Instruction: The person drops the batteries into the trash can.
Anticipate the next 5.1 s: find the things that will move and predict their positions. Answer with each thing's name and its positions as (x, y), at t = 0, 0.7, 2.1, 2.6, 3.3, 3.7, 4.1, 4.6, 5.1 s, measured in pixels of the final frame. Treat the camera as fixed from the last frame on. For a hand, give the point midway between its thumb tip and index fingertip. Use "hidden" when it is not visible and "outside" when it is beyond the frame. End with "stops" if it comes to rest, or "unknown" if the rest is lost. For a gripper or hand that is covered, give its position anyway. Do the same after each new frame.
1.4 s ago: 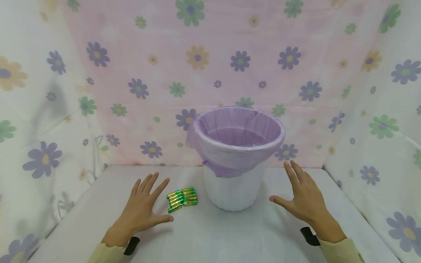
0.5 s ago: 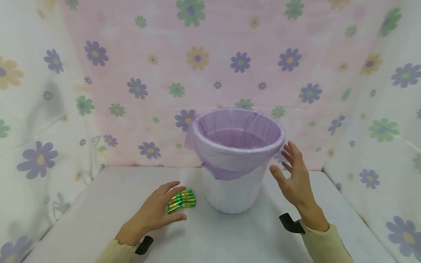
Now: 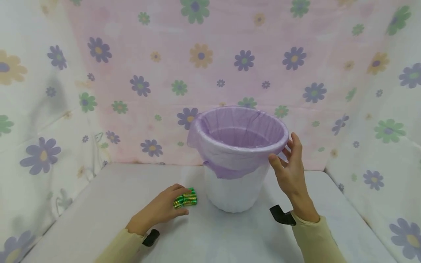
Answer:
green and gold battery: (190, 204) (190, 204) (193, 209) (194, 210) (195, 207) (193, 197) (194, 170) (221, 133) (241, 127)
left hand: (185, 202) (190, 205) (193, 212) (195, 212) (195, 210) (192, 201) (194, 172) (219, 136) (239, 130)

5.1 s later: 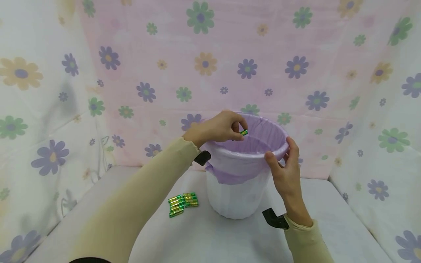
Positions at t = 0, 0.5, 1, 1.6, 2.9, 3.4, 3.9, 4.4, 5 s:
left hand: (241, 137) (243, 141) (243, 140) (238, 136) (192, 198) (182, 211) (178, 214) (182, 219) (182, 222)

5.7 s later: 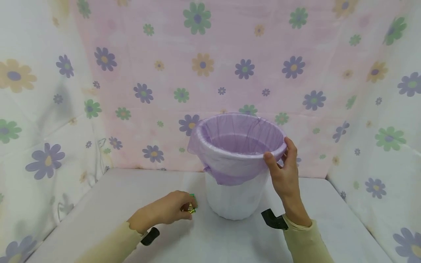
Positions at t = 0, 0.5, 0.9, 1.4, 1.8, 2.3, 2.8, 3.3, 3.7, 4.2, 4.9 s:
green and gold battery: (190, 211) (204, 183) (218, 149) (233, 137) (237, 136) (237, 138) hidden hidden hidden hidden hidden
left hand: (189, 214) (202, 187) (217, 154) (232, 140) (236, 139) (236, 140) (236, 140) (232, 137) (216, 135) (193, 148) (181, 177)

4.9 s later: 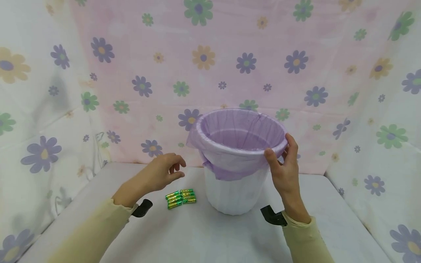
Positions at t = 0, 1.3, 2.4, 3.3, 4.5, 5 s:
green and gold battery: (175, 206) (177, 205) (179, 211) (183, 197) (224, 138) (234, 131)
left hand: (180, 173) (176, 205) (179, 213) (182, 199) (219, 143) (232, 134)

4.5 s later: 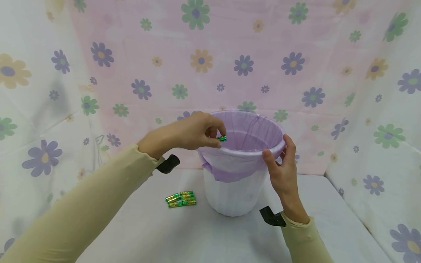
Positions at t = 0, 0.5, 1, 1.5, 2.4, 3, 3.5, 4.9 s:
green and gold battery: (220, 139) (231, 132) (237, 135) (236, 137) hidden hidden hidden hidden
left hand: (217, 144) (229, 135) (235, 137) (235, 139) (233, 137) (217, 136) (199, 148) (182, 199)

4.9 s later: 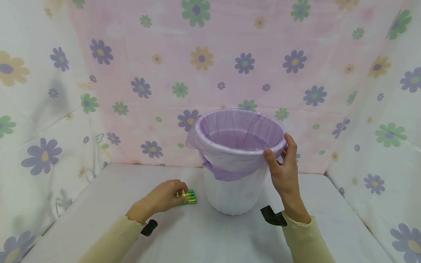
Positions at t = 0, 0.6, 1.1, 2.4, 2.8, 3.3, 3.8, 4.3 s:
green and gold battery: (176, 204) (176, 204) (176, 204) (178, 206) (180, 199) (191, 186) (205, 166) (224, 139)
left hand: (182, 198) (177, 204) (176, 206) (177, 208) (179, 202) (188, 189) (201, 170) (220, 144)

